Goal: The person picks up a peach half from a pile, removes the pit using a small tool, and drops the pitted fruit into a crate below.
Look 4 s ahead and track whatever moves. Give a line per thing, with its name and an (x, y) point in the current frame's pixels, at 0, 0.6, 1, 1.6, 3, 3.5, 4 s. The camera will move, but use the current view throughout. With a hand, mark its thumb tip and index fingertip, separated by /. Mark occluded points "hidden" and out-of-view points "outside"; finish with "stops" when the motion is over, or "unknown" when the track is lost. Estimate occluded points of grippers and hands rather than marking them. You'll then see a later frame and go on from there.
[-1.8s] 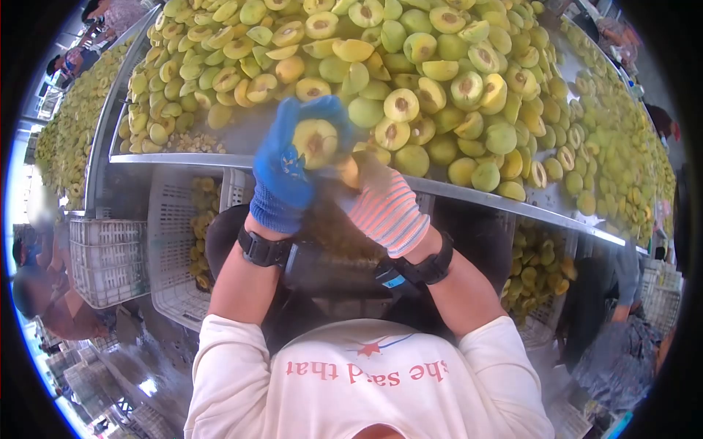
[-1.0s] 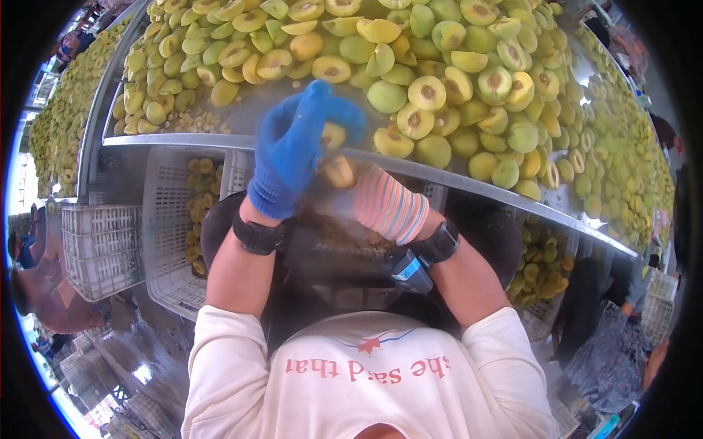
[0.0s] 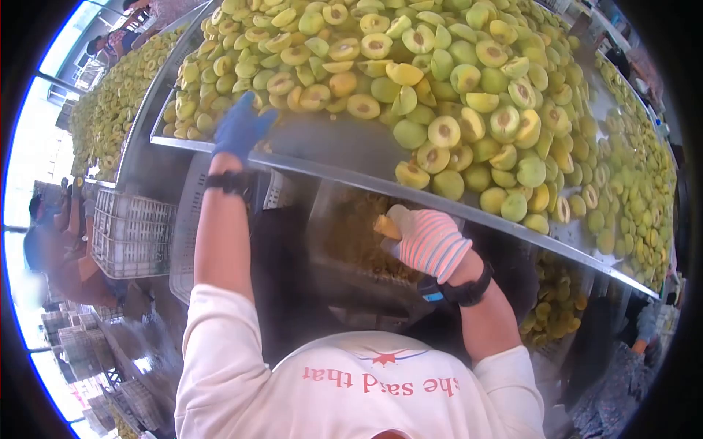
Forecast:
small wooden-handled pitting tool: (387, 227) (367, 193) (372, 182) (359, 191) (378, 195) (377, 177) (365, 189)
yellow peach half: (288, 127) (308, 140) (355, 155) (354, 160) hidden hidden hidden
yellow-green peach half: hidden (274, 116) (274, 116) (274, 116) (281, 109) (348, 165) (347, 165)
left hand: (273, 112)/(252, 100) (311, 145)/(315, 117) (363, 153)/(363, 126) (338, 140)/(362, 124) (285, 120)/(285, 92) (346, 155)/(348, 122) (350, 159)/(344, 118)
right hand: (386, 242)/(397, 222) (354, 206)/(367, 191) (360, 195)/(374, 184) (340, 217)/(345, 225) (366, 210)/(376, 196) (346, 188)/(354, 184) (359, 200)/(362, 186)

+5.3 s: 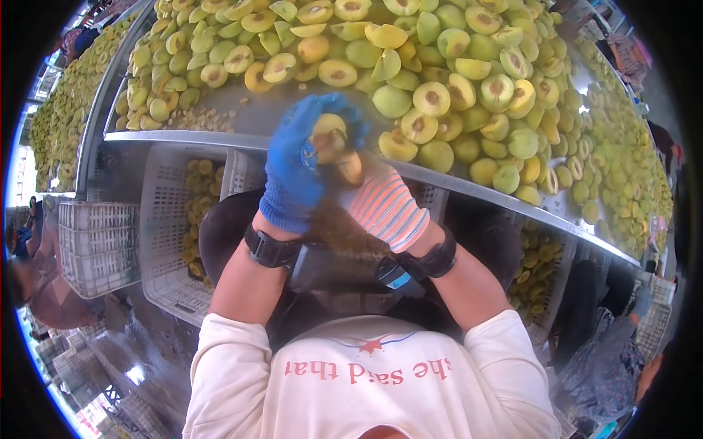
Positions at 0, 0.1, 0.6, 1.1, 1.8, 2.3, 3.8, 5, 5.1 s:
small wooden-handled pitting tool: (349, 167) (350, 167) (340, 183) (367, 218) (400, 145) (353, 165) (362, 202) (406, 139) (385, 147)
yellow-green peach half: (328, 135) (330, 135) (343, 146) hidden hidden hidden hidden hidden hidden
yellow peach half: (280, 67) (280, 67) (280, 67) (280, 67) (373, 145) (339, 130) hidden hidden hidden
orange-yellow peach half: (258, 77) (258, 77) (258, 77) (258, 77) (258, 77) (258, 77) (274, 69) (385, 153) (361, 135)
left hand: (336, 128)/(337, 102) (341, 125)/(345, 104) (335, 114)/(359, 123) (183, 142)/(182, 125) (354, 141)/(383, 103) (346, 118)/(335, 87) (275, 85)/(263, 62) (389, 142)/(386, 100) (368, 118)/(364, 91)
right hand: (334, 181)/(327, 170) (338, 184)/(327, 171) (319, 214)/(327, 214) (384, 225)/(386, 217) (363, 179)/(362, 162) (346, 181)/(356, 163) (374, 216)/(375, 203) (368, 150)/(378, 138) (364, 158)/(379, 143)

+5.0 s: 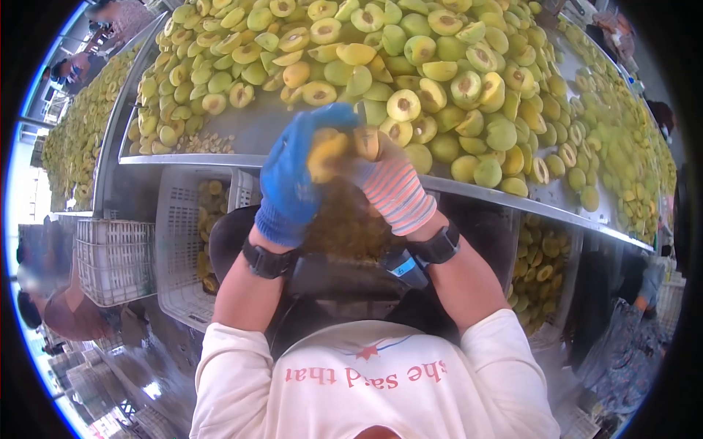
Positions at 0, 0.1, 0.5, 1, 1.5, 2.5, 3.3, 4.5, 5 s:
small wooden-handled pitting tool: (367, 144) (352, 153) (332, 171) (322, 178) (325, 182) (334, 218) (365, 183) (327, 183) (308, 192)
orange-yellow peach half: (326, 154) (313, 143) (299, 153) (291, 156) (305, 153) (281, 161) hidden hidden hidden
yellow-green peach half: (319, 93) (319, 93) (319, 93) (319, 93) (319, 93) (319, 93) (330, 100) hidden (309, 164)
left hand: (341, 146)/(336, 112) (326, 129)/(325, 107) (317, 157)/(301, 114) (299, 148)/(304, 125) (290, 123)/(324, 136) (263, 129)/(303, 124) (331, 107)/(320, 90) (284, 124)/(306, 147) (304, 128)/(320, 142)
right hand: (332, 157)/(344, 146) (332, 164)/(347, 151) (334, 182)/(338, 167) (325, 185)/(321, 172) (309, 204)/(299, 198) (332, 237)/(330, 228) (358, 196)/(366, 180) (309, 208)/(301, 198) (284, 223)/(277, 207)

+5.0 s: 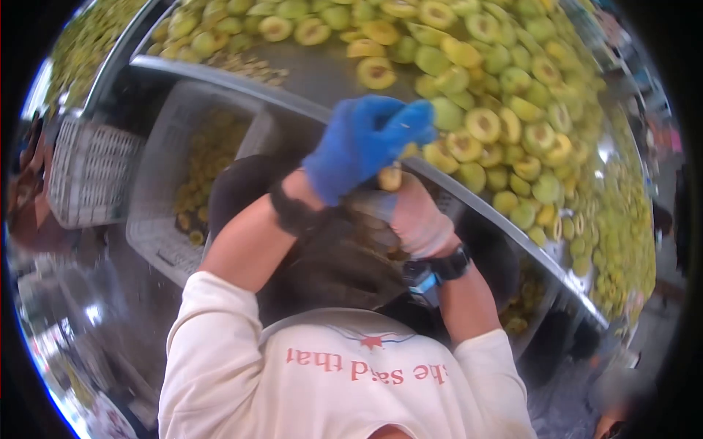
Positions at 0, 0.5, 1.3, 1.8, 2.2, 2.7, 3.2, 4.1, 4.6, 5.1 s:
small wooden-handled pitting tool: (390, 177) (379, 182) (391, 224) (407, 224) (404, 209) (405, 162) (388, 168) (385, 193) (405, 157) (402, 158)
yellow-green peach half: (409, 149) (401, 163) (263, 131) hidden hidden hidden hidden hidden hidden hidden
yellow-green peach half: (376, 74) (376, 74) (376, 74) (390, 73) (369, 114) (389, 127) (398, 134) hidden hidden hidden
left hand: (426, 110)/(420, 128) (430, 127)/(417, 152) (260, 86)/(288, 86) (396, 85)/(392, 61) (377, 110)/(383, 99) (401, 110)/(408, 91) (404, 96)/(419, 117) (151, 167)/(166, 160) (190, 170)/(186, 166) (192, 183)/(192, 179)
right hand: (350, 202)/(341, 178) (344, 197)/(331, 180) (406, 239)/(408, 229) (428, 236)/(423, 231) (417, 221)/(417, 210) (385, 174)/(390, 166) (363, 195)/(357, 176) (368, 214)/(377, 189) (378, 175)/(395, 144) (374, 173)/(401, 140)

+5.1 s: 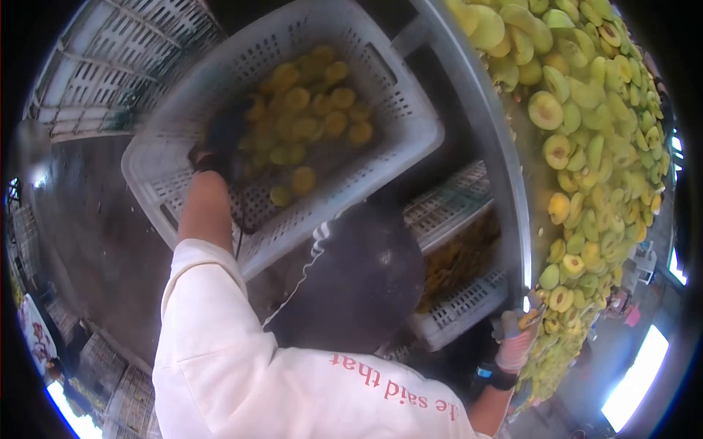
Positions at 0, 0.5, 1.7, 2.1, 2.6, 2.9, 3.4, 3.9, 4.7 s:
small wooden-handled pitting tool: (528, 318) (525, 314) (524, 342) (554, 349) (547, 353) (553, 365) (541, 326) (521, 306) (533, 350)
yellow-green peach half: (529, 304) (529, 304) (529, 304) (529, 304) (541, 302) (563, 359) (565, 334) (560, 330) (549, 342)
left hand: (251, 125)/(249, 115) (256, 138)/(248, 133) (534, 208)/(540, 196) (543, 136)/(546, 124) (537, 322)/(556, 300) (555, 378)/(580, 357) (575, 348)/(581, 330) (583, 336)/(572, 327) (574, 346)/(558, 343)
right hand: (508, 314)/(529, 293) (506, 313)/(526, 293) (511, 344)/(527, 331) (549, 342)/(557, 334) (544, 355)/(546, 343) (552, 373)/(553, 353) (538, 330)/(541, 323) (513, 313)/(515, 302) (520, 363)/(515, 362)

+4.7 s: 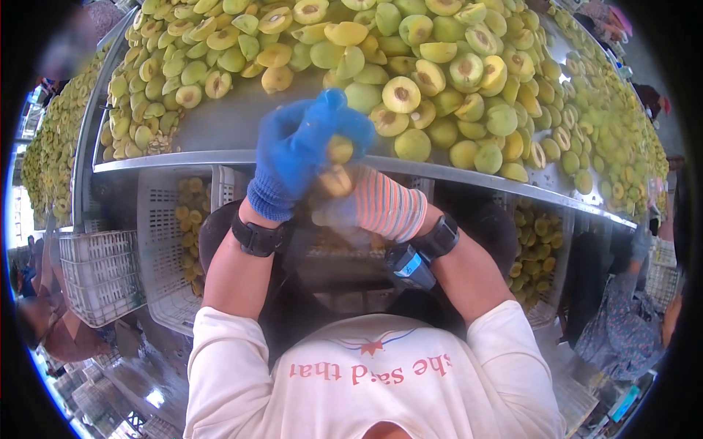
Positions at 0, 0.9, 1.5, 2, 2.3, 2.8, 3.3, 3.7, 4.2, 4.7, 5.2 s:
small wooden-handled pitting tool: (335, 180) (376, 212) (456, 148) (374, 141) (338, 153) (327, 173) (349, 209) (399, 188) (414, 137) (327, 145) (308, 165)
round pale green peach half: (401, 94) (401, 94) (397, 107) (321, 125) (312, 128) (320, 138) (284, 148) hidden hidden hidden hidden
yellow-green peach half: (389, 120) (389, 120) (389, 120) (389, 120) (389, 120) (389, 120) (389, 120) (389, 120) (368, 108) (297, 123) (286, 136)
left hand: (339, 105)/(353, 131) (170, 161)/(167, 145) (407, 129)/(411, 76) (346, 126)/(337, 86) (320, 115)/(322, 93) (297, 98)/(332, 117) (260, 116)/(296, 110) (364, 128)/(353, 107) (378, 114)/(365, 106) (293, 105)/(310, 84) (284, 122)/(283, 88)
right hand: (315, 214)/(327, 217) (389, 218)/(391, 212) (434, 163)/(439, 154) (349, 156)/(363, 133) (325, 167)/(333, 155) (302, 205)/(305, 197) (354, 235)/(355, 227) (407, 200)/(409, 189) (394, 154)/(405, 138) (310, 163)/(320, 147) (298, 184)/(288, 175)

